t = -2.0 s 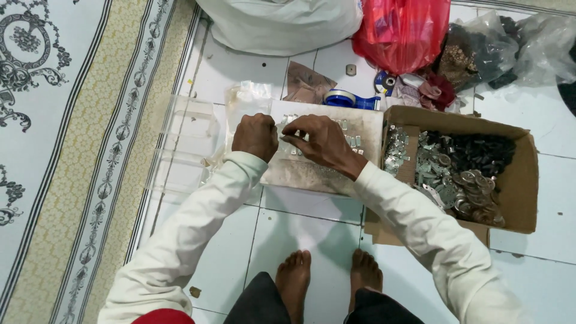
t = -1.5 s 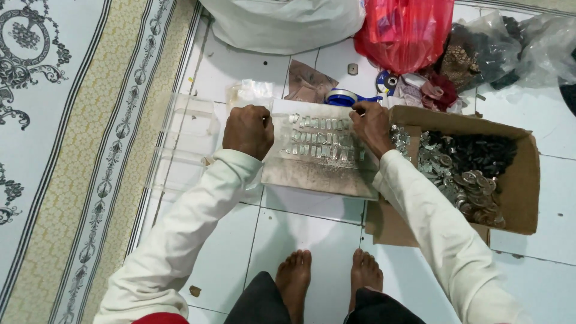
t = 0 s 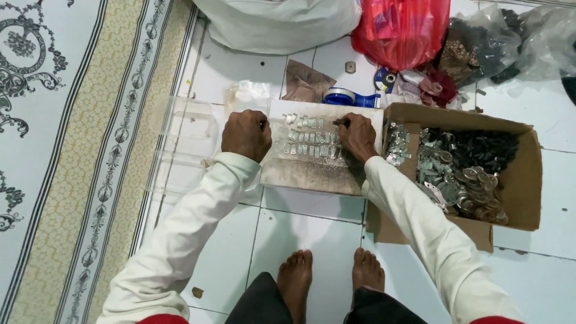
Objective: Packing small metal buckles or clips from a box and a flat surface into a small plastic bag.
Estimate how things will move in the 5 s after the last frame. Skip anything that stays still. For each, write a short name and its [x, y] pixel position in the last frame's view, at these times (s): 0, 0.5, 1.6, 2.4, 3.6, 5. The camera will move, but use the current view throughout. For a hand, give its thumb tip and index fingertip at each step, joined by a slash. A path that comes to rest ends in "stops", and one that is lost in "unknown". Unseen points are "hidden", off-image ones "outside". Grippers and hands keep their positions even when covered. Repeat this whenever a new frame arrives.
small clear plastic bag: [272, 146] [273, 144] [273, 144] [265, 149] [268, 145] [257, 151]
bunch of silver metal clips: [338, 122] [339, 109] hidden hidden hidden hidden
bunch of silver metal clips: [319, 122] [319, 122] [319, 122] [323, 119] [287, 113] hidden
left hand: [261, 126]/[264, 125] [266, 125]/[268, 122] [269, 119]/[269, 117] [261, 124]/[261, 121] [264, 118]/[264, 116] [250, 122]/[251, 120]
right hand: [340, 127]/[341, 123] [338, 116]/[339, 114] [319, 98]/[313, 92] [319, 120]/[326, 119] [288, 115]/[287, 101] [307, 121]/[310, 119]

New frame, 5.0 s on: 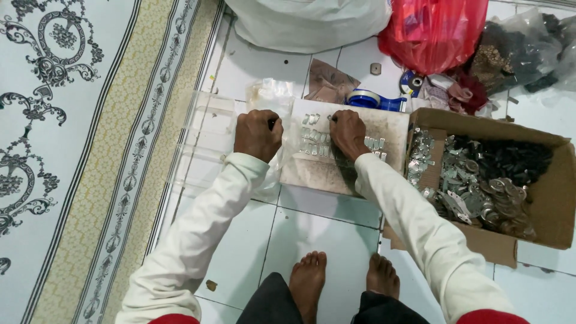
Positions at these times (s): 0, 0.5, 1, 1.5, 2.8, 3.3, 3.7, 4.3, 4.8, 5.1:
bunch of silver metal clips: [330, 118] [337, 108] [290, 124] hidden hidden hidden hidden hidden hidden hidden
bunch of silver metal clips: [311, 119] [311, 119] hidden hidden [320, 115] [320, 114] [326, 105] hidden hidden hidden
right hand: [331, 123]/[333, 121] [340, 113]/[335, 105] [296, 127]/[290, 122] [305, 117]/[320, 115] [326, 114]/[326, 110] [321, 117]/[321, 116] [326, 107]/[322, 101] [298, 131]/[292, 124] [383, 133]/[381, 131] [365, 149]/[378, 147]

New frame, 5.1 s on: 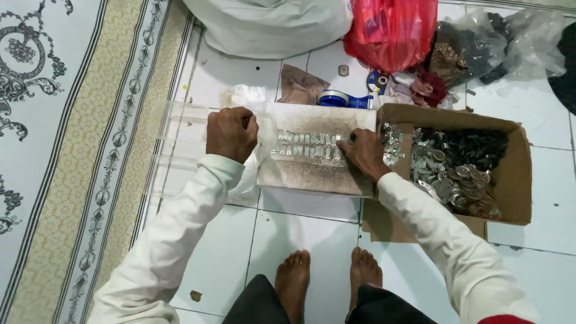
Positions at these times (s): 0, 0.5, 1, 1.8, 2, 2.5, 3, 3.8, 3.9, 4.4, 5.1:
bunch of silver metal clips: [347, 139] [350, 138] [351, 138] [357, 122] [331, 109] hidden hidden hidden hidden hidden hidden
bunch of silver metal clips: [328, 139] [328, 139] [328, 139] [328, 139] [328, 139] [328, 139] [328, 139] [329, 138] [330, 138] [332, 135] [324, 110]
left hand: [251, 119]/[253, 119] [251, 119]/[252, 117] [250, 119]/[251, 118] [255, 120]/[256, 116] [261, 118]/[261, 116] [264, 119]/[265, 117] [262, 119]/[264, 115] [262, 119]/[264, 117] [262, 120]/[264, 118] [261, 120]/[263, 118] [265, 121]/[267, 119]
right hand: [338, 146]/[351, 144] [341, 142]/[353, 141] [348, 143]/[355, 139] [355, 129]/[358, 133] [334, 108]/[330, 110] [279, 129]/[271, 124] [336, 123]/[336, 127] [323, 139]/[335, 138] [320, 140]/[337, 139] [337, 147]/[341, 143] [326, 115]/[326, 114]

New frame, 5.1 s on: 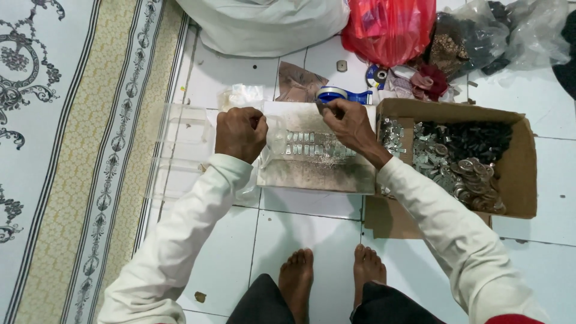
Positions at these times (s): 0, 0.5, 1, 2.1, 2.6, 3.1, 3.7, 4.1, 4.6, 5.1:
small clear plastic bag: [269, 144] [267, 146] [266, 145] [263, 147] [263, 148] [261, 149] [259, 147] stops
bunch of silver metal clips: [320, 107] [269, 125] hidden hidden hidden hidden hidden hidden hidden hidden
bunch of silver metal clips: [311, 137] [311, 137] [311, 137] [311, 135] [319, 123] [263, 125] hidden hidden hidden hidden
left hand: [261, 120]/[263, 118] [260, 119]/[262, 117] [255, 119]/[258, 118] [252, 120]/[254, 120] [252, 120]/[253, 119] [252, 120]/[254, 119] [248, 121]/[250, 120] [243, 121]/[245, 120] stops
right hand: [323, 112]/[323, 111] [276, 128]/[267, 123] [330, 115]/[327, 112] [307, 140]/[319, 140] [318, 127]/[322, 128] [266, 124]/[261, 117] [278, 110]/[280, 108] [281, 133]/[297, 134] [292, 136]/[300, 133] [298, 138]/[303, 135]

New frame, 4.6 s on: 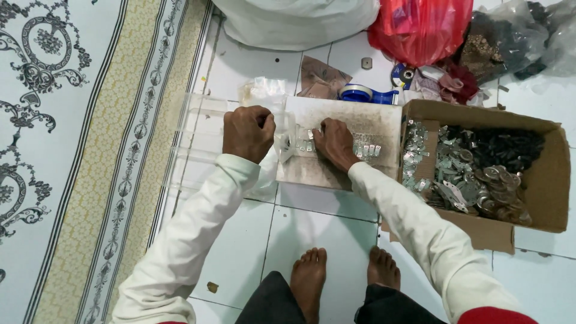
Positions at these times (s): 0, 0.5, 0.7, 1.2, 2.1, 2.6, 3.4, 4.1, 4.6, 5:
bunch of silver metal clips: [320, 129] [319, 130] [316, 132] [306, 99] hidden hidden hidden hidden hidden hidden
bunch of silver metal clips: hidden hidden hidden [313, 133] [313, 133] [305, 125] [302, 100] hidden hidden hidden
right hand: [314, 133]/[322, 131] [319, 135]/[324, 133] [318, 136]/[322, 133] [306, 104]/[308, 98] [312, 129]/[313, 123] [305, 129]/[303, 122] [298, 100]/[301, 97] [316, 108]/[314, 104] [364, 153]/[378, 156] [370, 153]/[372, 146]

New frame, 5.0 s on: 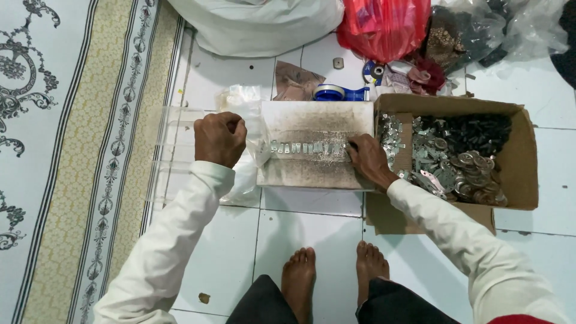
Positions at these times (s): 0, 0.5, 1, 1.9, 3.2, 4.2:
bunch of silver metal clips: [349, 146] [349, 144] [342, 126] hidden hidden hidden
bunch of silver metal clips: [329, 148] [329, 148] [329, 148] hidden [330, 145] [339, 140]
right hand: [348, 149]/[350, 142] [349, 150]/[355, 146] [341, 134]/[346, 126] [304, 115]/[300, 110] [323, 151]/[336, 143] [346, 156]/[345, 150]

